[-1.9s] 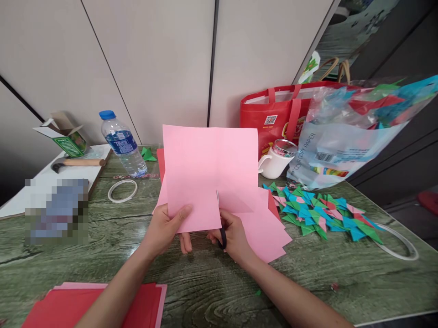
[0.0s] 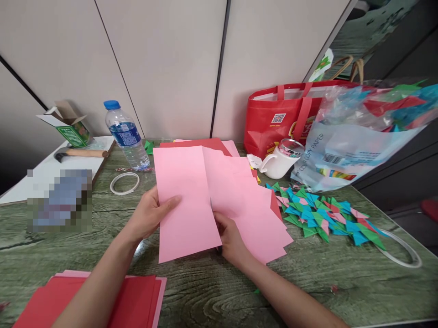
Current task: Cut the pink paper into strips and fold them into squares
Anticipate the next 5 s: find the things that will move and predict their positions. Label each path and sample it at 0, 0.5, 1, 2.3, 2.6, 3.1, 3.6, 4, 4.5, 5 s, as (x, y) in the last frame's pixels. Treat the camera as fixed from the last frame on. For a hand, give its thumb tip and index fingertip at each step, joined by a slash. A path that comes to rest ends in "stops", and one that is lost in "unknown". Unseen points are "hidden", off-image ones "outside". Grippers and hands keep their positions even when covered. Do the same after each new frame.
black-handled scissors: (218, 239) (219, 236) (218, 234) (216, 215) (216, 214) (216, 213) (217, 209) (216, 209) (216, 221) (219, 219)
pink paper sheet: (198, 199) (199, 199) (199, 199) (201, 201) (201, 201) (203, 204) (205, 205) stops
left hand: (181, 199)/(180, 189) (181, 199)/(179, 188) (181, 199)/(179, 187) (184, 203)/(183, 190) (184, 202)/(183, 190) (186, 204)/(185, 193) stops
right hand: (197, 238)/(200, 225) (200, 234)/(201, 226) (202, 234)/(199, 226) (201, 232)/(203, 222) (201, 232)/(203, 222) (202, 230)/(205, 221) (203, 230)/(204, 217) (205, 226)/(205, 216) (200, 232)/(200, 220) (202, 230)/(206, 220)

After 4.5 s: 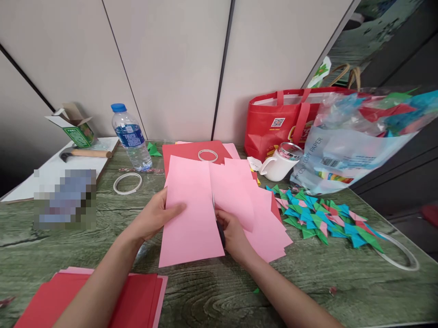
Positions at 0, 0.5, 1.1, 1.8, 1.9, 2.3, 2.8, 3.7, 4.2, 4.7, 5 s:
left hand: (187, 204)/(188, 194) (189, 206)/(189, 193) (189, 206)/(188, 194) (189, 205)/(188, 195) (189, 205)/(188, 195) (192, 210)/(192, 202) stops
right hand: (202, 231)/(201, 219) (204, 228)/(207, 219) (203, 229)/(208, 221) (204, 228)/(210, 224) (205, 227)/(210, 224) (207, 226)/(208, 214) (204, 226)/(205, 216) (204, 226)/(206, 219) (203, 228)/(206, 217) (203, 228)/(207, 221) (205, 225)/(208, 222)

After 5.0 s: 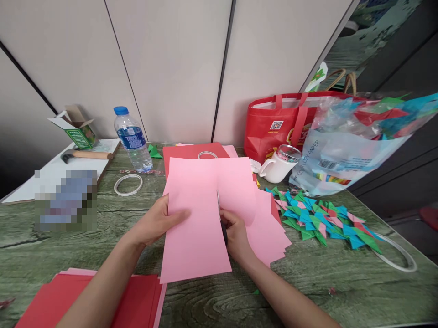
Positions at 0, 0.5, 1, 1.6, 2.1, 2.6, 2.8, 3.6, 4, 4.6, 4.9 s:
pink paper sheet: (206, 212) (204, 213) (206, 217) (206, 218) (206, 218) (206, 218) (206, 218) (204, 214) (200, 213) (205, 228) (205, 229)
left hand: (191, 211)/(194, 203) (190, 203)/(189, 210) (193, 207)/(190, 216) (194, 208)/(192, 214) (194, 209)/(192, 214) (193, 209)/(191, 214) (193, 209)/(191, 214) (192, 208)/(191, 212) (187, 201)/(188, 199) (194, 211)/(194, 213) (194, 212)/(195, 214)
right hand: (206, 226)/(208, 222) (207, 227)/(207, 222) (208, 225)/(207, 211) (207, 226)/(210, 217) (207, 225)/(209, 217) (208, 226)/(210, 218) (208, 224)/(211, 218) (210, 226)/(209, 221) (206, 227)/(208, 226) (208, 225)/(209, 217) (207, 226)/(209, 217)

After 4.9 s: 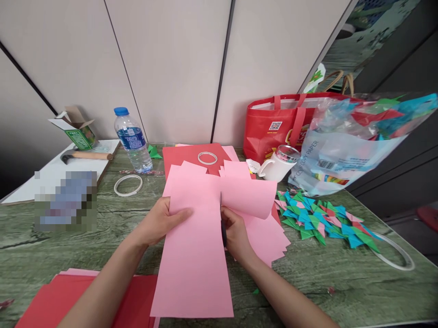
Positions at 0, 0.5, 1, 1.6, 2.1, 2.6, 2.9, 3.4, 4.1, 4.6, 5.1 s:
pink paper sheet: (205, 229) (204, 229) (203, 230) (203, 231) (202, 237) (202, 239) (202, 239) (200, 241) stops
left hand: (194, 212)/(195, 213) (195, 211)/(194, 213) (194, 212)/(194, 214) (195, 214)/(195, 214) (195, 216)/(197, 220) (198, 219)/(200, 220) (197, 218)/(199, 221) (196, 219)/(198, 220) (197, 220)/(197, 223) stops

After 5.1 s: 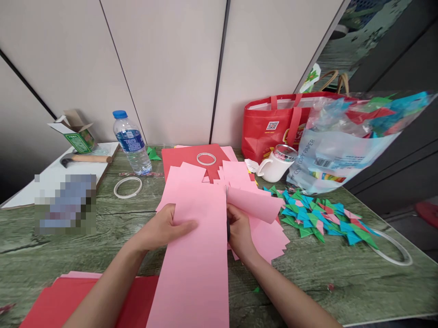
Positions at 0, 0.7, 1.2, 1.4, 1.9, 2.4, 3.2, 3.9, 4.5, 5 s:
black-handled scissors: (228, 220) (215, 230) (252, 213) (249, 196) (241, 204) (219, 213) (222, 213) (232, 205) (247, 198) (240, 203)
pink paper sheet: (199, 243) (183, 210) (233, 168) (232, 182) (240, 191) stops
pink paper sheet: (191, 174) (191, 174) (191, 174) (191, 174) (191, 174) (191, 174) (184, 191) (195, 208) (201, 195) (181, 167)
left hand: (198, 223)/(199, 225) (181, 195)/(181, 196) unknown
right hand: (212, 222)/(215, 214) (203, 232)/(207, 218) (238, 208)/(245, 199) (246, 199)/(245, 193) (229, 203)/(229, 193) (212, 212)/(209, 203) (216, 209)/(210, 208) (219, 209)/(221, 204) (235, 197)/(240, 193) (226, 204)/(229, 196)

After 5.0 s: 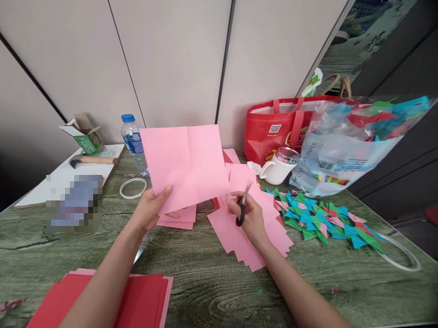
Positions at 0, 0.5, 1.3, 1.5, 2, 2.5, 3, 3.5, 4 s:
black-handled scissors: (243, 204) (212, 233) (216, 228) stops
pink paper sheet: (186, 168) (188, 158) (201, 163) stops
left hand: (176, 190)/(180, 189) (179, 190)/(180, 194) (187, 196)/(188, 200) stops
right hand: (230, 204)/(232, 197) (202, 250)/(196, 228) (206, 238)/(200, 220) stops

